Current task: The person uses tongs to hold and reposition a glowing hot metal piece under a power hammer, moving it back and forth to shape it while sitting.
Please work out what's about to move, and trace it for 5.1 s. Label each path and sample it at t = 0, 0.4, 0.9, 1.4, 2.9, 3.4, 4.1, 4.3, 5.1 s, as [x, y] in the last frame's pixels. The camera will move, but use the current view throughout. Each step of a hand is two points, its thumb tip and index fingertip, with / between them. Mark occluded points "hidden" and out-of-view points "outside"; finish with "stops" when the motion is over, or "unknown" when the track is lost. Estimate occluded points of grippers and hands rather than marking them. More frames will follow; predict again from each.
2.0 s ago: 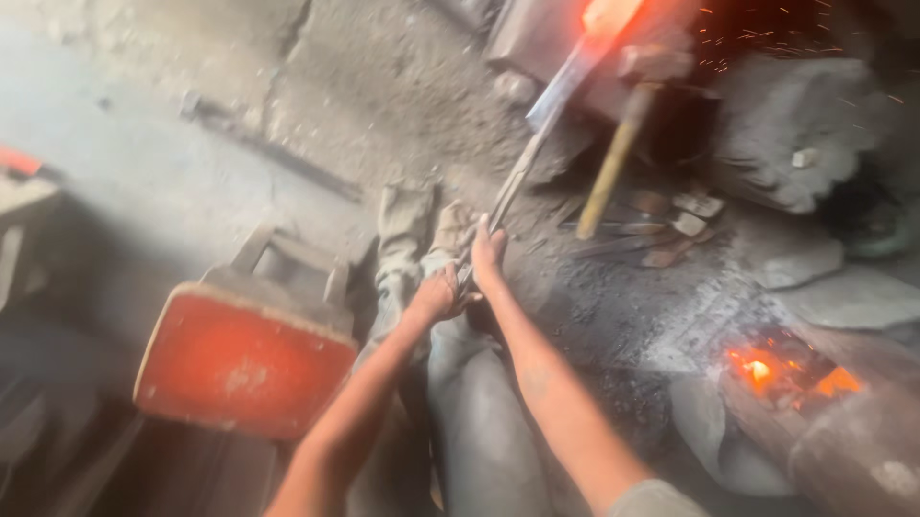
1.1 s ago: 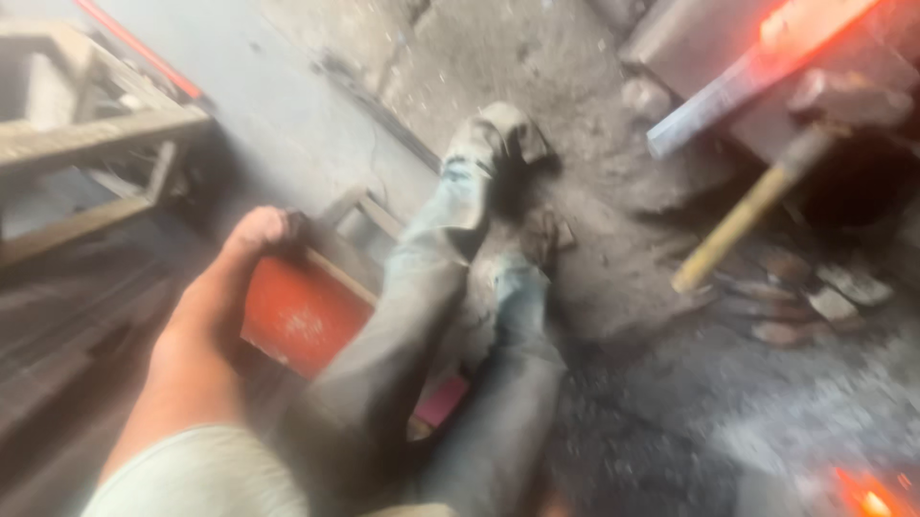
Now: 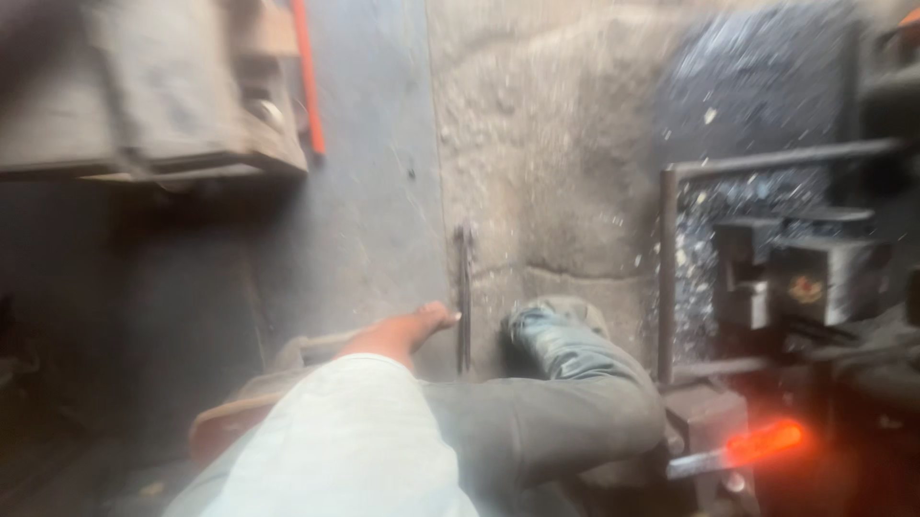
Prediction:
glowing hot metal blade: [747, 448] [747, 448] [747, 448] [747, 448] [747, 448] outside outside outside outside
long iron tongs with ring jaws: [464, 299] [478, 209] [482, 273] [812, 398] outside [783, 490] [767, 503] [766, 494] [760, 494]
left hand: [480, 256]/[470, 262] [505, 243]/[490, 251] [488, 294]/[481, 300] [735, 438]/[727, 410] outside [731, 512]/outside [716, 511]/outside [701, 508]/outside outside
right hand: [515, 191]/[517, 198] [548, 208]/[546, 215] [748, 248]/[707, 243] outside/[838, 495] [758, 511]/outside [755, 482]/[743, 488] [751, 486]/[723, 491] [750, 479]/[724, 488] [736, 490]/[712, 496]

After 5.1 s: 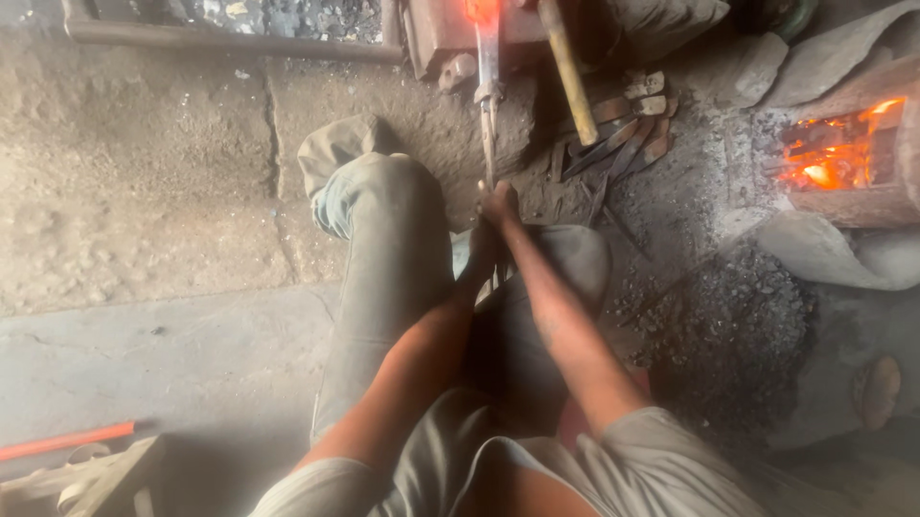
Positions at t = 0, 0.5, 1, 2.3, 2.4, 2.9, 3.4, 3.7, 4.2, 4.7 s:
glowing hot metal blade: [484, 17] outside outside outside outside outside outside outside outside outside
long iron tongs with ring jaws: [489, 161] [476, 131] [353, 83] outside [365, 7] [376, 75] [410, 82] [409, 88] [399, 44] outside
left hand: [503, 211]/[502, 216] [482, 214]/[476, 224] [375, 179]/[374, 196] [367, 95]/[359, 127] [377, 105]/[370, 136] [210, 20]/[194, 32] outside outside outside/[208, 24] [305, 92]/[265, 96]
right hand: [478, 182]/[486, 196] [461, 145]/[467, 166] [328, 91]/[347, 116] [316, 18]/[345, 33] [342, 33]/[369, 51] [367, 58]/[387, 82] [402, 53]/[414, 66] [394, 69]/[397, 73] [384, 66]/[391, 68] [240, 24]/[257, 27]

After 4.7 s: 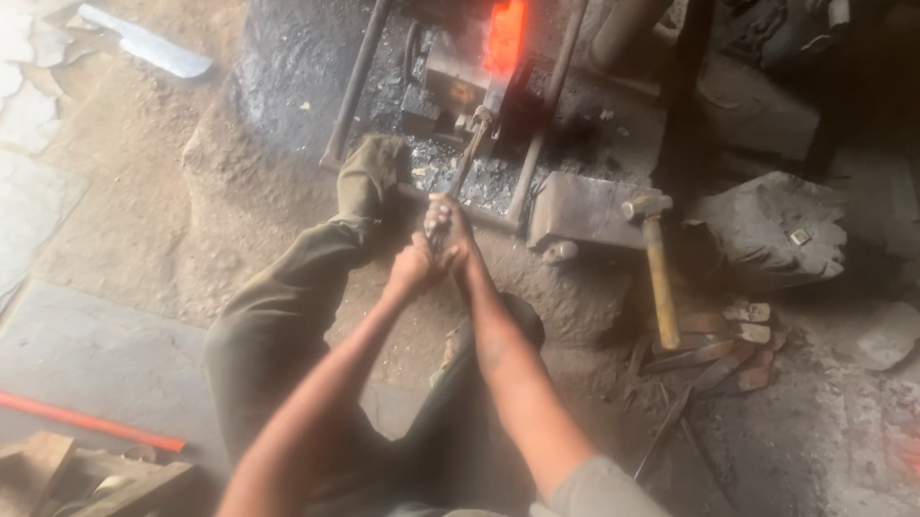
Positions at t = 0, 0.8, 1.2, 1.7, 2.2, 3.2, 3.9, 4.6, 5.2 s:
glowing hot metal blade: [503, 46] [511, 61] [503, 70] [494, 63] [485, 65] [466, 107] [443, 117] [425, 121] [408, 144]
long iron tongs with ring jaws: [456, 187] [459, 182] [456, 183] [451, 185] [449, 200] [443, 250] [428, 258] [402, 239] [378, 266]
left hand: [450, 254]/[421, 247] [440, 222]/[427, 245] [437, 229]/[430, 254] [435, 235]/[426, 263] [433, 256]/[427, 277] [427, 314]/[433, 345] [420, 320]/[431, 354] [393, 303]/[395, 335] [360, 329]/[363, 366]
right hand: [430, 200]/[440, 205] [436, 189]/[447, 200] [435, 191]/[439, 195] [430, 200]/[442, 207] [440, 208]/[437, 216] [425, 260]/[433, 270] [412, 270]/[417, 275] [383, 250]/[400, 263] [364, 276]/[366, 284]

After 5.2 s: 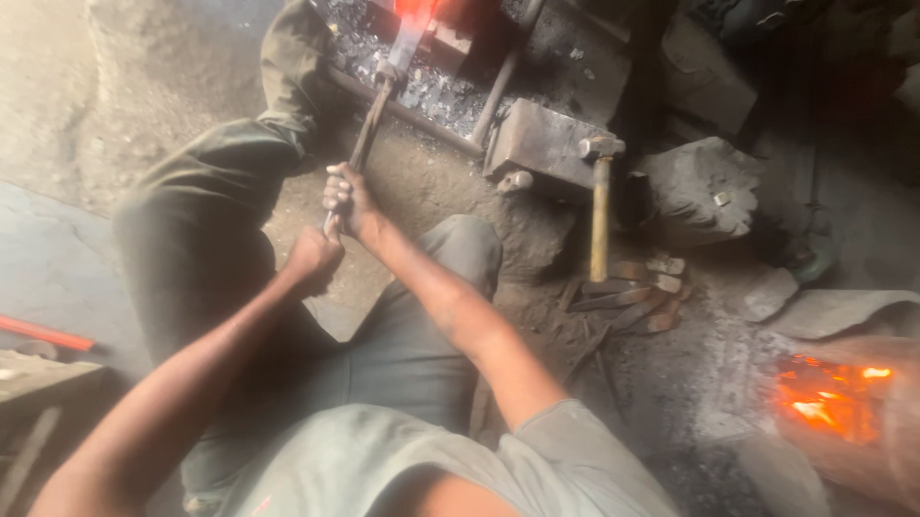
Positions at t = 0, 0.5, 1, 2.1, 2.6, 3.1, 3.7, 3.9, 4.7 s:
glowing hot metal blade: [414, 14] outside [412, 3] outside outside outside outside outside outside
long iron tongs with ring jaws: [358, 155] [358, 157] [360, 151] [370, 159] [377, 155] [402, 146] [408, 126] [408, 117] [412, 103]
left hand: [336, 220]/[335, 259] [339, 224]/[336, 259] [341, 215]/[338, 250] [352, 218]/[343, 262] [351, 218]/[344, 253] [375, 204]/[362, 243] [381, 176]/[365, 208] [380, 166]/[366, 200] [388, 149]/[375, 194]
right hand: [337, 165]/[338, 174] [341, 162]/[346, 177] [341, 159]/[341, 170] [347, 166]/[359, 178] [357, 164]/[354, 173] [401, 144]/[390, 157] [385, 124]/[400, 148] [388, 116]/[401, 139] [392, 99]/[389, 110]

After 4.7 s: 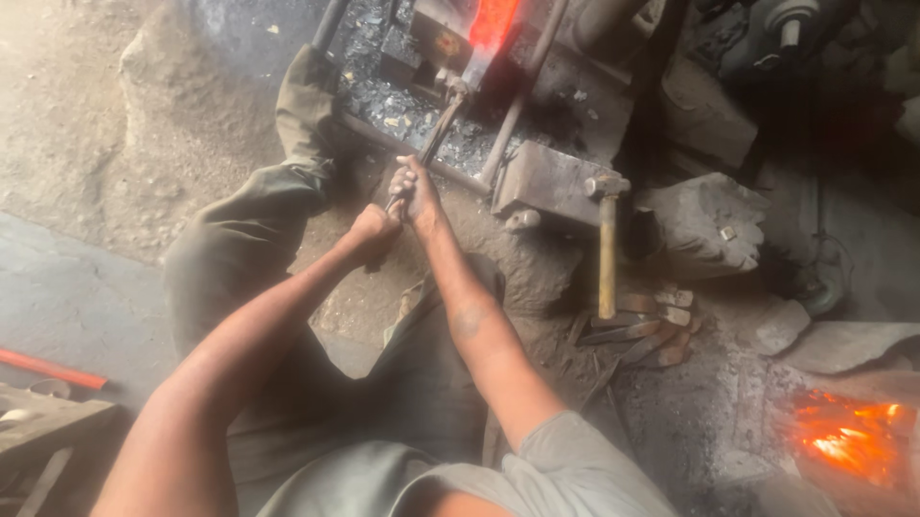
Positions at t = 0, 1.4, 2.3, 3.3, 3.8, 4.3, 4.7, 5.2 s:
glowing hot metal blade: [492, 29] outside outside [538, 8] [533, 3] outside outside outside
long iron tongs with ring jaws: [424, 158] [445, 120] [437, 114] [456, 123] [474, 120] [463, 113] [466, 124] [457, 134]
left hand: [402, 201]/[390, 242] [421, 159]/[413, 198] [420, 150]/[404, 179] [436, 143]/[422, 182] [449, 176]/[445, 183] [444, 169]/[445, 184] [445, 192]/[445, 202] [438, 201]/[439, 212]
right hand: [406, 154]/[403, 163] [431, 118]/[428, 126] [421, 112]/[429, 125] [446, 109]/[448, 122] [462, 112]/[464, 122] [448, 103]/[450, 108] [455, 110]/[459, 120] [445, 133]/[438, 134]

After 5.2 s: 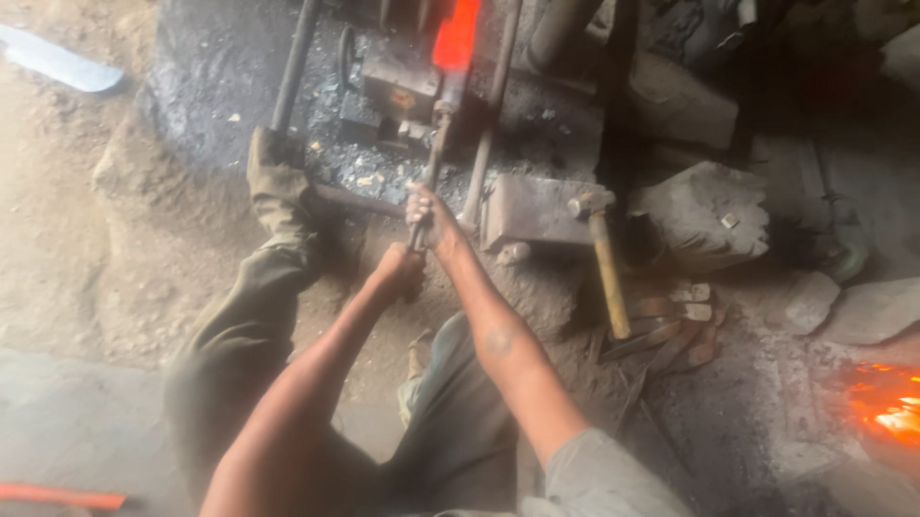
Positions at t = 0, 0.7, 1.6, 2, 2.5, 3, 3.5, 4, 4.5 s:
glowing hot metal blade: [457, 43] [448, 35] [441, 54] [448, 60] [446, 80] [431, 91] [425, 95] [426, 87] [409, 80]
long iron tongs with ring jaws: [428, 184] [425, 183] [425, 190] [429, 205] [434, 229] [424, 240] [423, 242] [422, 243] [408, 222]
left hand: [419, 251]/[422, 262] [417, 251]/[421, 265] [424, 259]/[426, 272] [427, 274]/[426, 291] [433, 303]/[434, 317] [428, 321]/[430, 330] [424, 327]/[426, 339] [424, 301]/[427, 335] [408, 277]/[418, 316]
right hand: [416, 185]/[410, 187] [409, 179]/[414, 184] [410, 194]/[414, 197] [414, 209]/[412, 215] [416, 230]/[415, 236] [411, 243]/[409, 249] [414, 249]/[410, 255] [410, 250]/[407, 254] [398, 227]/[395, 235]

